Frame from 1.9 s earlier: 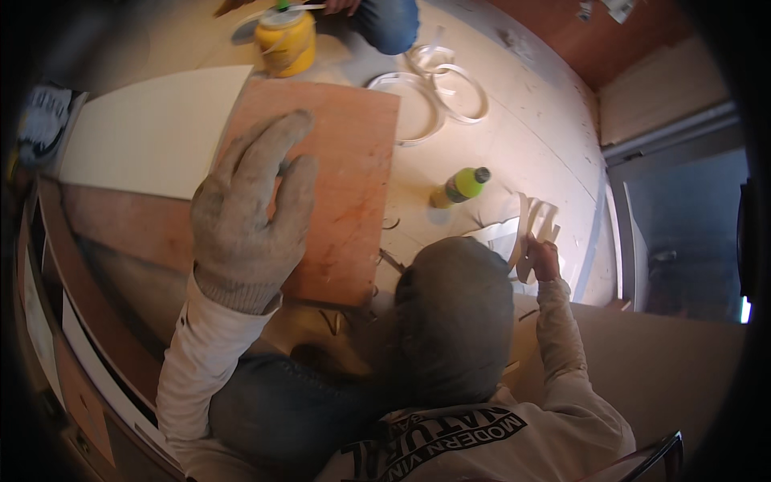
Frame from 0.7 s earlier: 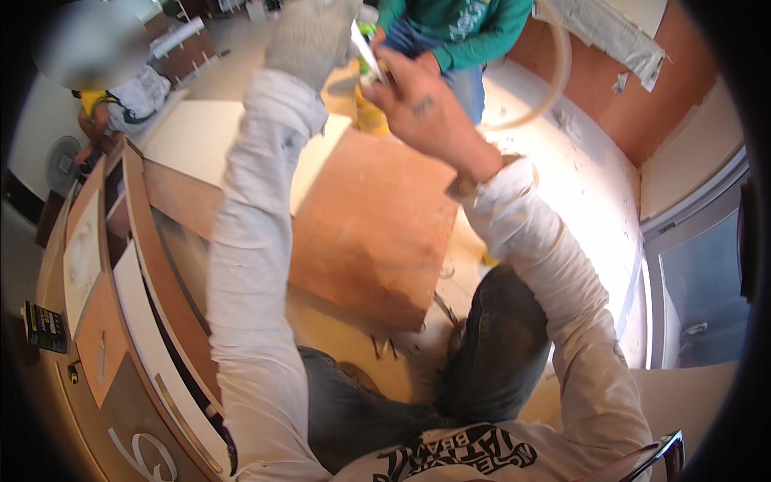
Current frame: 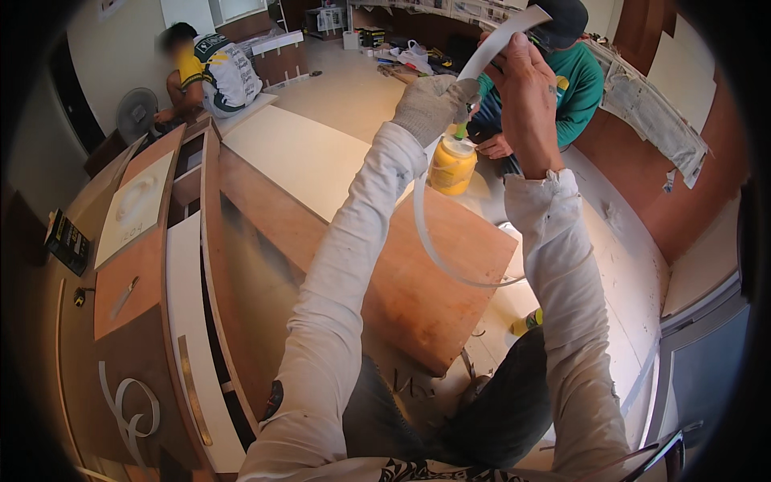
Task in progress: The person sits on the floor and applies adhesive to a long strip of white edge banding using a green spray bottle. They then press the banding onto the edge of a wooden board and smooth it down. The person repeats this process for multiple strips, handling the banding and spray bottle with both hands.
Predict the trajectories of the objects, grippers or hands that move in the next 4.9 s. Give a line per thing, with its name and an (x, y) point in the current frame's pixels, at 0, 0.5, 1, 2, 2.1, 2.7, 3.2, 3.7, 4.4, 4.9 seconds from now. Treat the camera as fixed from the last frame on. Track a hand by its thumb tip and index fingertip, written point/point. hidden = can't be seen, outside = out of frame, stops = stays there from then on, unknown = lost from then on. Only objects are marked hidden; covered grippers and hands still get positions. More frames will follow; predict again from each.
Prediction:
long white edge banding strip: (420, 183) (421, 212) (484, 246) (501, 95) (504, 86) (464, 86) (487, 55) (427, 77) (433, 174) (426, 154)
left hand: (478, 90)/(473, 99) (512, 180)/(514, 166) (544, 255)/(546, 244) (492, 112)/(498, 140) (482, 101)/(489, 131) (435, 72)/(459, 109) (460, 82)/(466, 43) (413, 80)/(420, 52) (305, 103)/(307, 97) (304, 104)/(307, 88)
right hand: (517, 43)/(494, 41) (530, 74)/(517, 78) (542, 119)/(541, 124) (577, 93)/(545, 85) (564, 122)/(543, 115) (522, 90)/(501, 109) (480, 60)/(488, 91) (425, 80)/(435, 110) (361, 146)/(386, 165) (429, 114)/(430, 127)

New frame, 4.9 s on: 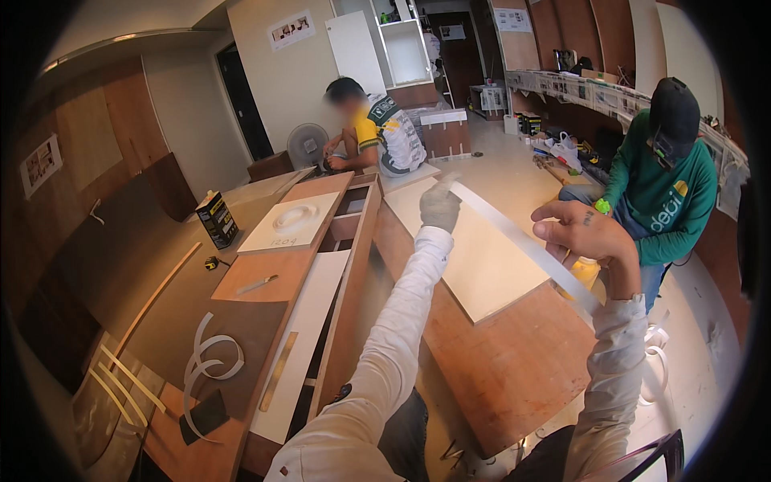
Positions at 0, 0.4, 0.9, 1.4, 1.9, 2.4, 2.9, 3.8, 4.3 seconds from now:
long white edge banding strip: (540, 255) (569, 225) (601, 242) (603, 243) (592, 255) (583, 270) (559, 279) (535, 283) (560, 260)
left hand: (455, 192)/(458, 178) (502, 183)/(504, 160) (491, 140)/(514, 154) (492, 143)/(513, 158) (511, 155)/(521, 176) (518, 161)/(529, 186) (536, 180)/(526, 197) (452, 172)/(457, 179) (477, 179)/(467, 150)
right hand: (535, 223)/(541, 232) (537, 219)/(538, 223) (565, 213)/(563, 215) (565, 213)/(564, 215) (538, 211)/(536, 212) (539, 206)/(538, 216) (521, 217)/(521, 225) (499, 257)/(489, 258) (536, 205)/(530, 213)

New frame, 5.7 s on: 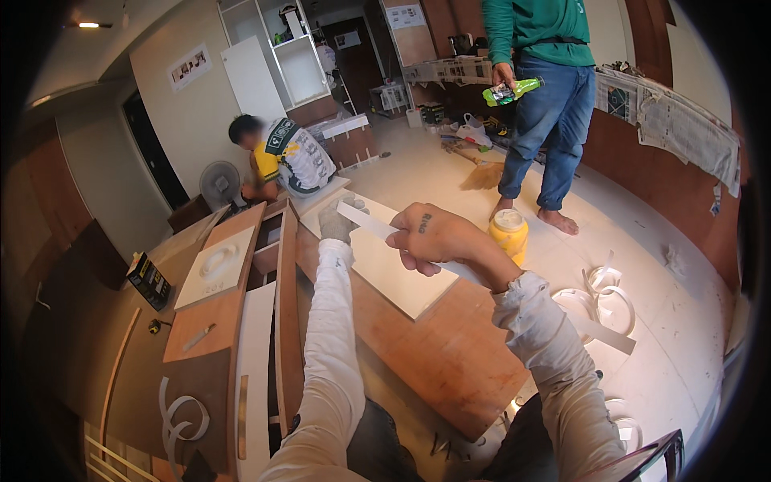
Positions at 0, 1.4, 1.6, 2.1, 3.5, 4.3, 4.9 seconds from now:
long white edge banding strip: (470, 274) (414, 211) (426, 211) (504, 145) (542, 177) (529, 216) (480, 208)
left hand: (347, 198)/(349, 195) (437, 170)/(442, 197) (435, 169)/(441, 185) (399, 196)/(401, 201) (412, 185)/(408, 177) (356, 158)/(393, 155) (348, 161)/(361, 161)
right hand: (394, 241)/(408, 257) (445, 135)/(425, 149) (458, 136)/(442, 145) (636, 97)/(602, 92) (447, 154)/(429, 185) (449, 163)/(440, 178) (454, 167)/(425, 199)

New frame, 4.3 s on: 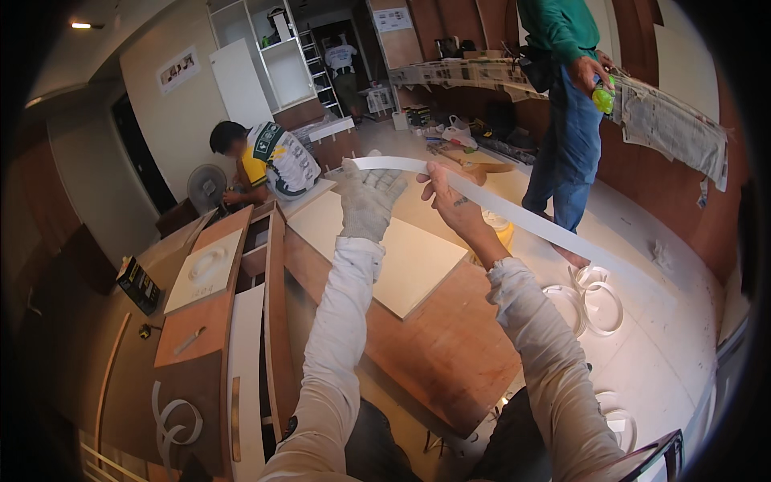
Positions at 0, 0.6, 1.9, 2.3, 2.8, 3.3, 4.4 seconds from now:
long white edge banding strip: (512, 213) (464, 207) (451, 265) (438, 272) (442, 266) (454, 249) (433, 289)
left hand: (342, 160)/(378, 156) (334, 163)/(347, 163) (383, 159)/(389, 175) (344, 168)/(355, 178) (325, 195)/(319, 171) (391, 212)/(392, 195) (350, 216)/(355, 211)
right hand: (433, 163)/(424, 178) (438, 168)/(409, 199) (382, 195)/(376, 201) (365, 243)/(354, 243) (398, 210)/(395, 217) (391, 215)/(398, 204) (372, 238)/(380, 249)

